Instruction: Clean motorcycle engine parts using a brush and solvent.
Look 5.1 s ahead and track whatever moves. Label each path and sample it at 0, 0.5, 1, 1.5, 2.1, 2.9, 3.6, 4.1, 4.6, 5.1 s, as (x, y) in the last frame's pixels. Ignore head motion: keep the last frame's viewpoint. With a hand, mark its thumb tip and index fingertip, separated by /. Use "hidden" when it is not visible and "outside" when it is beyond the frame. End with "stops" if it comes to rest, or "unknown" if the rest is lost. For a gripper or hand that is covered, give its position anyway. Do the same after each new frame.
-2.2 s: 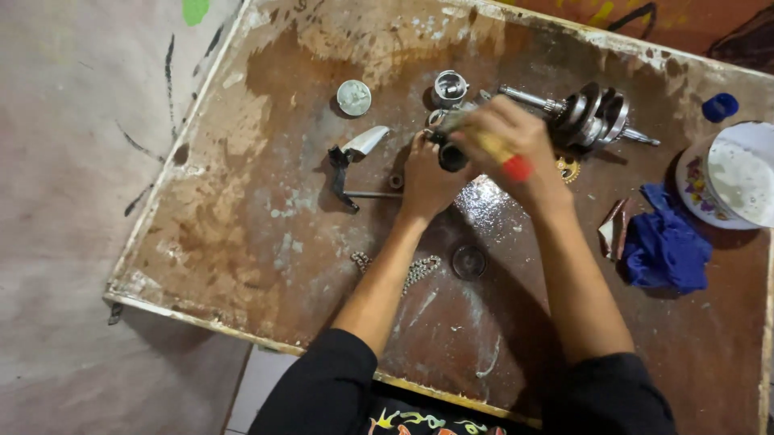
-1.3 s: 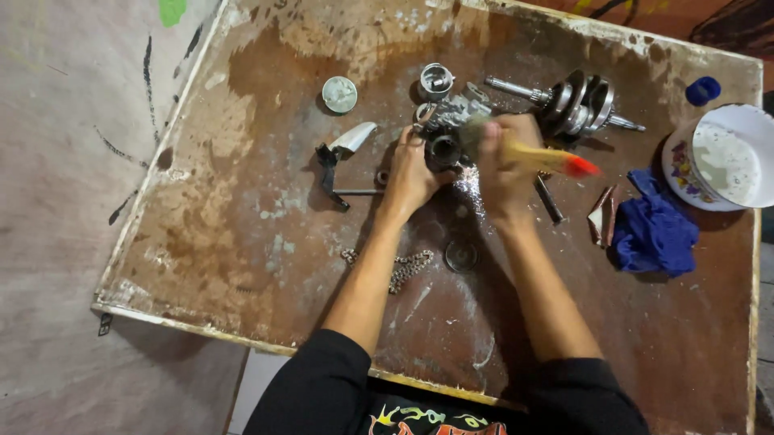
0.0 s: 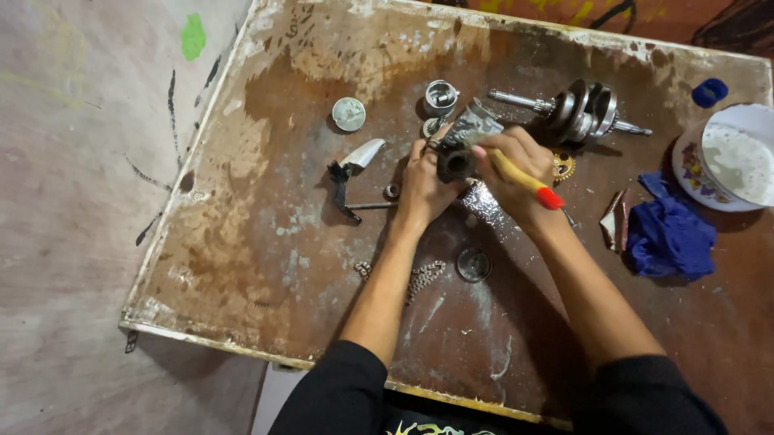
wooden paintbrush with red tip: (508, 170) (506, 164) (495, 161) (509, 165) (515, 185) (537, 176) (551, 143) (612, 144) (600, 187) (570, 192)
grey metal carburetor: (461, 145) (464, 142) (465, 136) (466, 142) (471, 146) (467, 145) (465, 133) (492, 133) (501, 152) (503, 176)
left hand: (466, 179)/(450, 125) (469, 179)/(449, 127) (472, 175)/(456, 144) (475, 177)/(461, 128) (474, 181)/(471, 134) (468, 164)/(450, 123) (464, 153)/(442, 114) (469, 152)/(476, 104) (509, 142)/(530, 142) (524, 166)/(540, 165)
right hand: (478, 147)/(484, 148) (474, 146)/(481, 146) (471, 144)/(480, 141) (478, 147)/(488, 144) (486, 151)/(495, 152) (504, 150)/(506, 156) (506, 129)/(505, 134) (556, 125)/(553, 132) (551, 172)/(547, 174) (525, 188)/(523, 189)

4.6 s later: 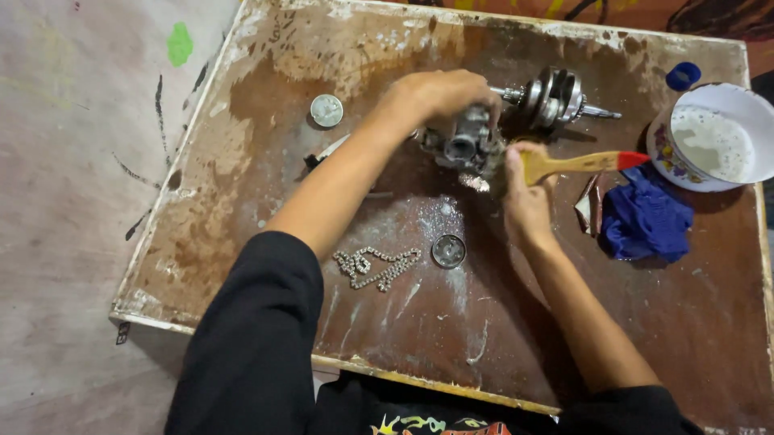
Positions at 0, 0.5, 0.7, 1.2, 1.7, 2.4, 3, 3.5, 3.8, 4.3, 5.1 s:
wooden paintbrush with red tip: (556, 166) (533, 173) (528, 172) (505, 126) (545, 135) (567, 148) (532, 163) (502, 191) (550, 134) (555, 135) (544, 123)
grey metal carburetor: (466, 138) (468, 161) (464, 154) (449, 131) (452, 121) (462, 133) (456, 139) (455, 142) (457, 142) (459, 147) (462, 148)
left hand: (472, 127)/(492, 127) (486, 149)/(502, 148) (465, 150)/(509, 117) (474, 161)/(433, 103) (472, 152)/(411, 102) (460, 167)/(442, 98) (465, 169)/(450, 113) (457, 168)/(446, 118) (464, 176)/(449, 121) (457, 178)/(450, 131) (450, 171)/(442, 116)
right hand: (511, 153)/(508, 156) (491, 172)/(490, 173) (487, 174)/(485, 177) (470, 116)/(475, 113) (505, 113)/(510, 118) (528, 130)/(526, 135) (499, 137)/(493, 145) (486, 155)/(487, 159) (513, 122)/(512, 127) (515, 128)/(509, 135) (507, 140)/(506, 149)

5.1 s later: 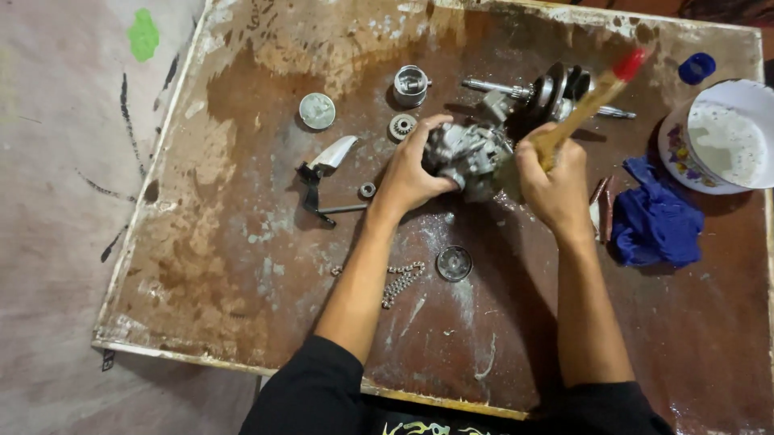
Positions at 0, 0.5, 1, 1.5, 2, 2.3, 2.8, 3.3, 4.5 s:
wooden paintbrush with red tip: (566, 128) (561, 139) (594, 129) (601, 135) (576, 120) (570, 135) (580, 135) (517, 164) (518, 217)
grey metal carburetor: (470, 155) (468, 156) (469, 155) (472, 159) (465, 150) (464, 144) (460, 154) (437, 148) (441, 153)
left hand: (458, 179)/(448, 119) (452, 186)/(460, 122) (475, 191)/(434, 147) (483, 192)/(474, 138) (479, 177)/(466, 134) (478, 170)/(461, 131) (474, 159)/(447, 147) (441, 145)/(424, 154) (426, 144)/(417, 151)
right hand: (523, 147)/(521, 156) (530, 138)/(522, 145) (544, 117)/(539, 120) (541, 134)/(534, 142) (534, 121)/(525, 126) (522, 133)/(516, 142) (538, 129)/(525, 142) (488, 142)/(483, 145) (477, 175)/(484, 170)

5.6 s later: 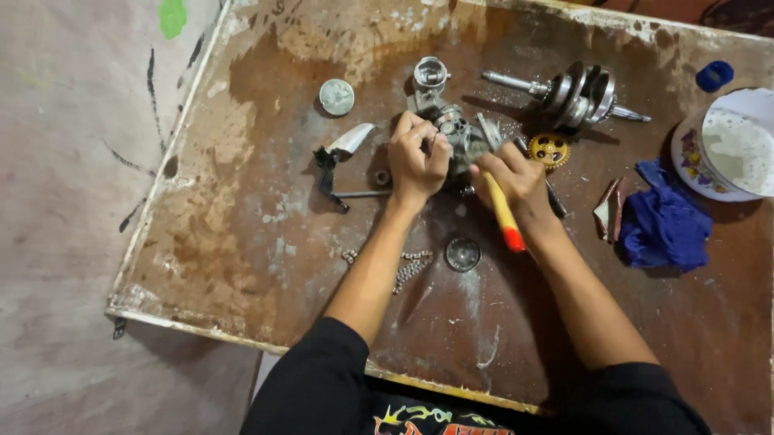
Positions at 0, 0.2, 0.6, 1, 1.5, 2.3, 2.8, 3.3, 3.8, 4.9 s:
wooden paintbrush with red tip: (496, 197) (521, 195) (518, 196) (519, 170) (530, 128) (499, 59) (505, 74) (521, 94) (511, 96) (527, 110)
left hand: (444, 138)/(432, 149) (452, 139)/(436, 152) (453, 143)/(435, 154) (454, 145)/(437, 155) (450, 145)/(430, 151) (447, 137)/(430, 135) (437, 118)/(414, 107) (455, 133)/(436, 110) (479, 167)/(447, 124) (471, 164)/(442, 120)
right hand: (476, 165)/(484, 164) (494, 159)/(497, 161) (495, 167)/(504, 175) (496, 170)/(503, 173) (499, 141)/(496, 138) (458, 79)/(461, 89) (478, 92)/(485, 98) (476, 97)/(477, 96) (482, 93)/(485, 91) (478, 129)/(476, 122)

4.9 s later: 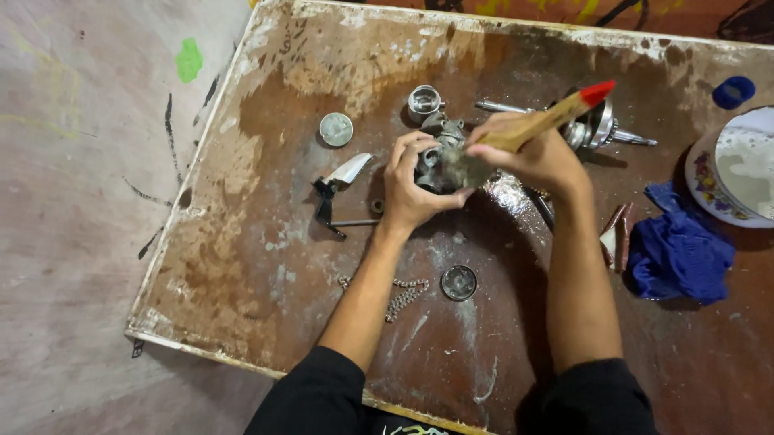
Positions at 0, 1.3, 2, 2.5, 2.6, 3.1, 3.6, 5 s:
wooden paintbrush with red tip: (522, 133) outside outside outside outside (767, 114) (544, 139) (540, 146)
left hand: (468, 188)/(435, 146) (462, 170)/(431, 143) (456, 172)/(432, 145) (458, 170)/(433, 144) (458, 170)/(434, 143) (428, 155)/(431, 145) stops
right hand: (472, 154)/(471, 147) (748, 145)/(751, 144) (755, 152)/(765, 151) outside outside (706, 105)/(702, 100) (493, 132)/(492, 131) (511, 138)/(499, 153)

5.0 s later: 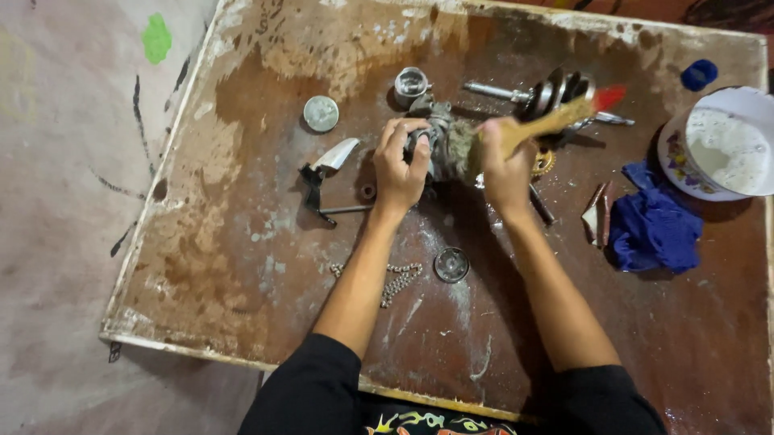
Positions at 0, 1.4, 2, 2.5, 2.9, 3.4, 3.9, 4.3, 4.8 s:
wooden paintbrush with red tip: (530, 129) (511, 163) (519, 146) (545, 140) (526, 134) (588, 114) (491, 154) (496, 173) (482, 166)
left hand: (424, 137)/(423, 127) (424, 135)/(423, 125) (425, 135)/(425, 126) (440, 158)/(428, 135) (450, 159)/(422, 128) (432, 141)/(419, 116) (457, 164)/(444, 120) (448, 157)/(434, 123) (443, 156)/(432, 126)
right hand: (502, 121)/(490, 137) (470, 136)/(470, 137) (468, 133)/(467, 132) (490, 133)/(486, 138) (492, 139)/(496, 146) (543, 109)/(536, 121) (484, 136)/(487, 139) (484, 154)/(489, 161) (468, 149)/(470, 164)

